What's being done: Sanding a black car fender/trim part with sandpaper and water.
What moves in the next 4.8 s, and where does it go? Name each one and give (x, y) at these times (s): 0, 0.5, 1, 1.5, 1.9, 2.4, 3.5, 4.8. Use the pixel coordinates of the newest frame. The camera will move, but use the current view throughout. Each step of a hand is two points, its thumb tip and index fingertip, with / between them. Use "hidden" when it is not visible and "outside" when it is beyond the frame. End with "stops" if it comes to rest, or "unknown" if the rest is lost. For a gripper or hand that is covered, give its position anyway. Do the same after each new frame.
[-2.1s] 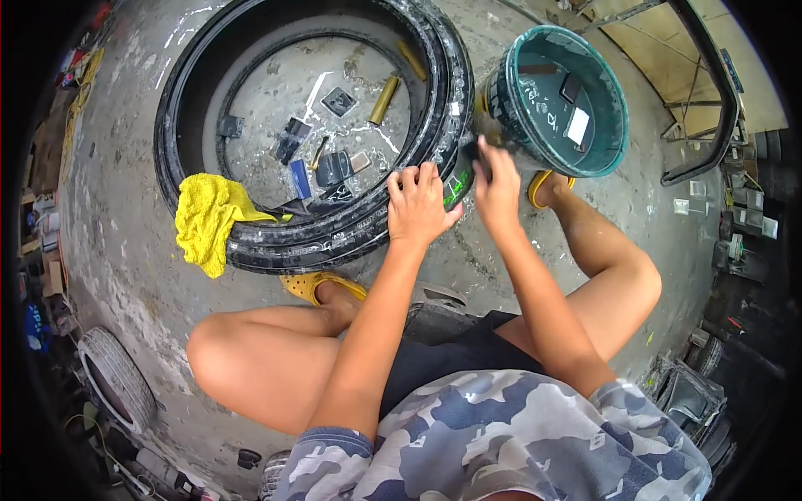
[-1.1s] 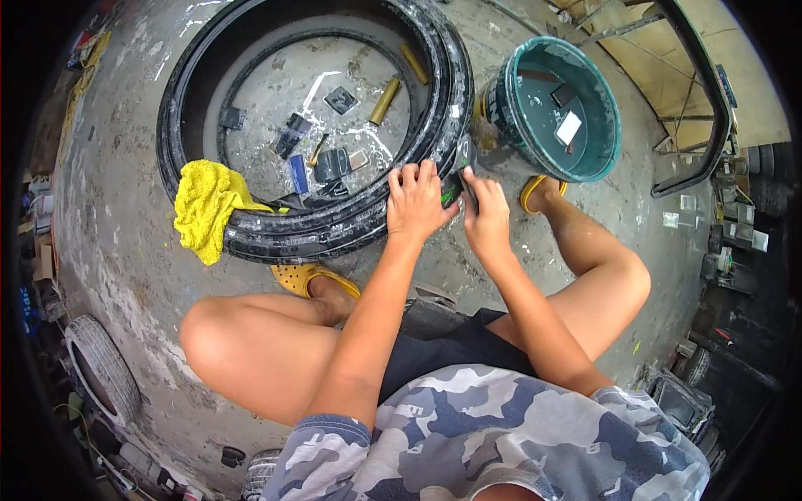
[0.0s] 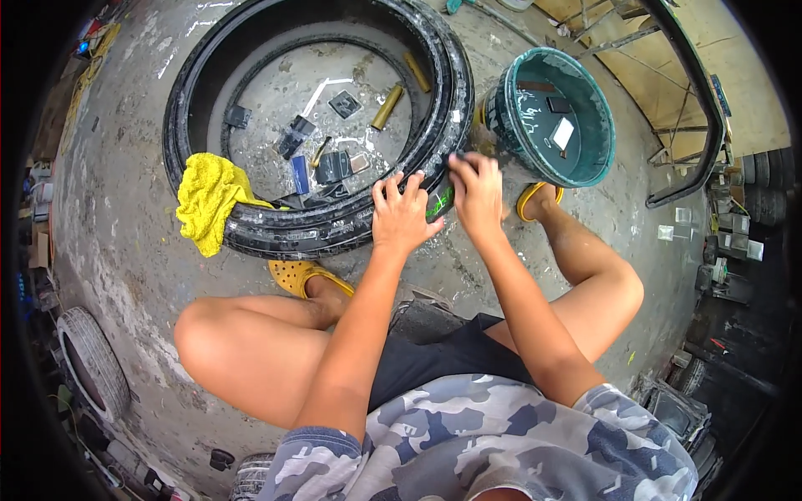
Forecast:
sanding block wrapped in dark sandpaper: (461, 170) (452, 195) (466, 178) (468, 160) (469, 191) (474, 164) (464, 193) (476, 172)
left hand: (435, 218)/(418, 198) (437, 218)/(419, 201) (441, 219)/(423, 199) (444, 218)/(425, 195) (442, 220)/(423, 200) (433, 218)/(416, 191) (438, 220)/(430, 172) (443, 217)/(433, 167)
right hand: (452, 176)/(451, 159) (452, 193)/(449, 176) (455, 189)/(454, 171) (461, 175)/(459, 158) (459, 192)/(458, 175) (465, 166)/(473, 145) (457, 185)/(461, 174) (461, 167)/(488, 140)

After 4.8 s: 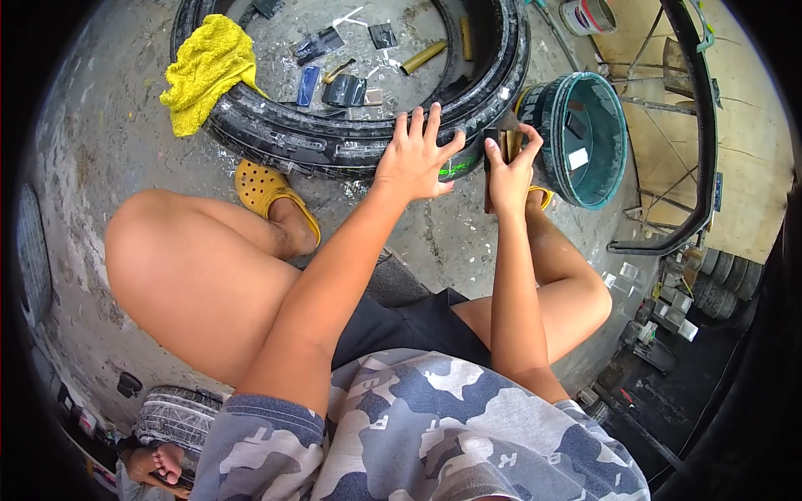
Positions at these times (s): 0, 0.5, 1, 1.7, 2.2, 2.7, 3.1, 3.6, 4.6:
sanding block wrapped in dark sandpaper: (499, 153) (488, 162) (498, 146) (481, 175) (493, 155) (498, 148) (496, 149) (490, 162) (489, 157)
right hand: (488, 142)/(522, 129) (480, 159)/(502, 143) (487, 154)/(500, 136) (478, 169)/(491, 151) (481, 160)/(495, 143) (486, 150)/(499, 135) (482, 154)/(497, 137) (479, 163)/(493, 144) (480, 155)/(494, 138)

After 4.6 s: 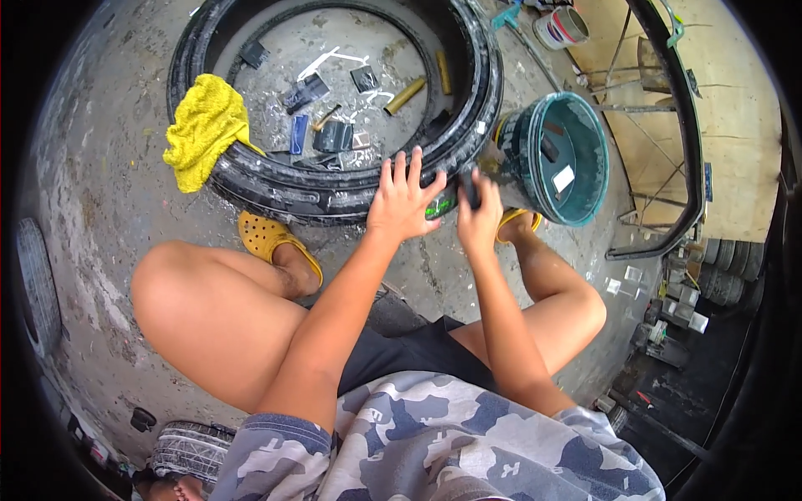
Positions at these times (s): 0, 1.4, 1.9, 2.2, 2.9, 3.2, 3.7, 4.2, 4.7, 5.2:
sanding block wrapped in dark sandpaper: (471, 189) (480, 170) (466, 204) (471, 200) (465, 191) (480, 186) (479, 195) (482, 183) (473, 190) (482, 185)

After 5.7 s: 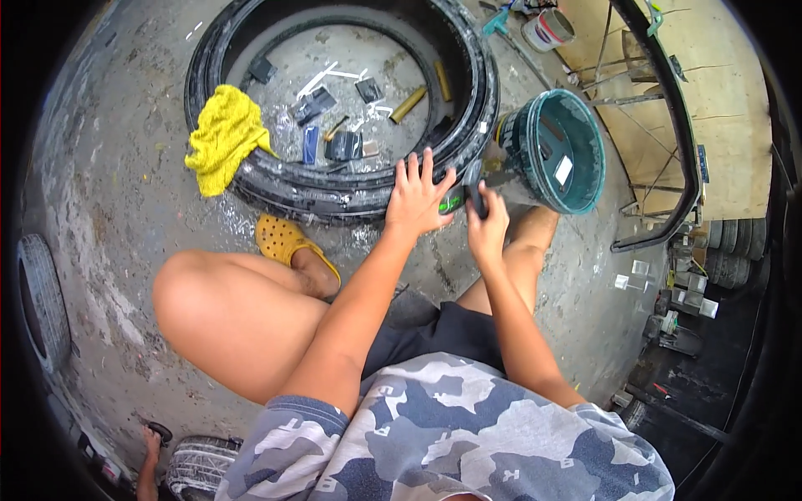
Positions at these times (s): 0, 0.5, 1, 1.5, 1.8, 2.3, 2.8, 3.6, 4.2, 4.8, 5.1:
sanding block wrapped in dark sandpaper: (477, 200) (473, 173) (465, 206) (467, 170) (479, 175) (475, 205) (492, 167) (475, 211) (478, 186) (482, 173) (486, 173)
right hand: (469, 201)/(480, 183) (466, 183)/(476, 162) (462, 203)/(471, 177) (464, 185)/(475, 160) (472, 182)/(483, 159) (472, 203)/(481, 180) (482, 178)/(490, 159) (467, 203)/(477, 185) (467, 196)/(476, 174) (471, 182)/(481, 166) (472, 185)/(483, 170)

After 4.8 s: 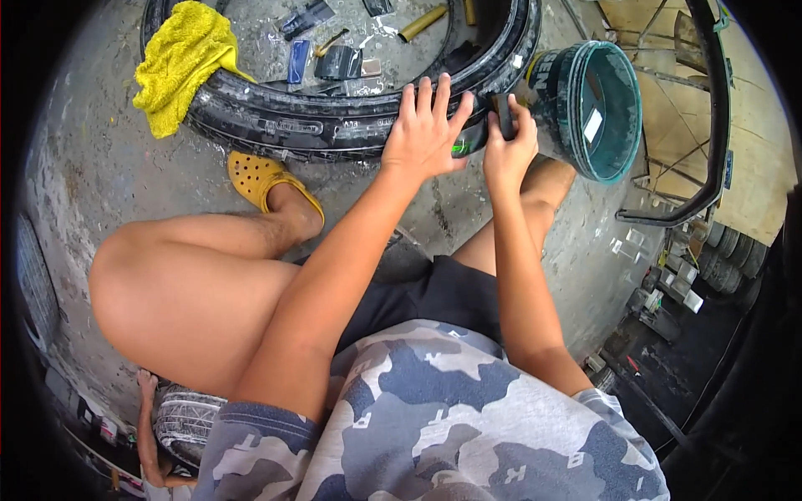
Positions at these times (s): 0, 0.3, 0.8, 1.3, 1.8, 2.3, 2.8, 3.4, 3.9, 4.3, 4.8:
sanding block wrapped in dark sandpaper: (505, 116) (509, 116) (483, 164) (510, 119) (492, 161) (581, 111) (599, 124) (496, 152) (497, 124) (508, 109) (496, 129)
left hand: (460, 157)/(465, 94) (465, 158)/(470, 96) (466, 159)/(471, 97) (463, 161)/(468, 96) (458, 160)/(466, 98) (443, 157)/(457, 101) (441, 156)/(502, 102) (440, 163)/(468, 143) (439, 152)/(476, 83) stops
right hand: (490, 125)/(505, 108) (491, 127)/(506, 113) (482, 155)/(492, 135) (494, 129)/(510, 113) (487, 150)/(502, 133) (571, 104)/(576, 95) (592, 109)/(587, 107) (507, 143)/(521, 128) (484, 125)/(499, 111) (491, 113)/(509, 97) (479, 130)/(499, 114)

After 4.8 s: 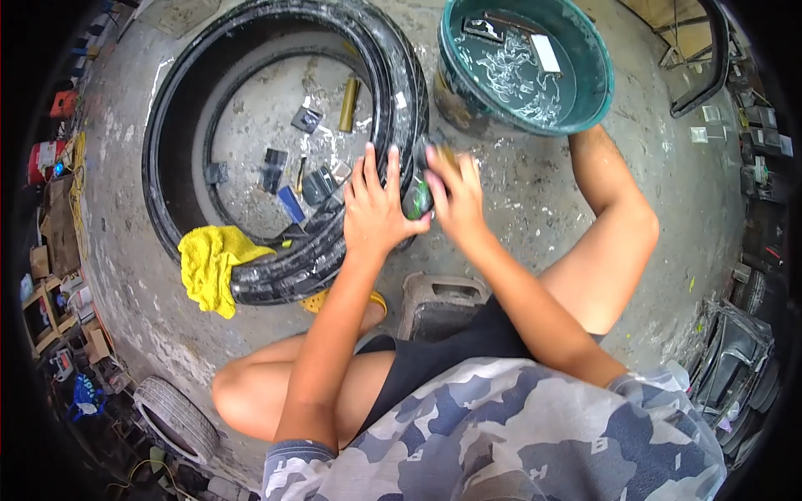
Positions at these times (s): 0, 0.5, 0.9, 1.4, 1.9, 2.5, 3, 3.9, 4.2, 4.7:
sanding block wrapped in dark sandpaper: (442, 163) (446, 170) (442, 151) (445, 126) (459, 170) (455, 152) (437, 127) (442, 162) (435, 135) (443, 170)
right hand: (432, 175)/(432, 151) (433, 177)/(430, 152) (431, 159)/(428, 135) (433, 149)/(432, 126) (446, 164)/(448, 143) (445, 151)/(448, 132) (428, 135)/(431, 114) (432, 171)/(431, 147) (422, 155)/(422, 129) (432, 164)/(436, 143)

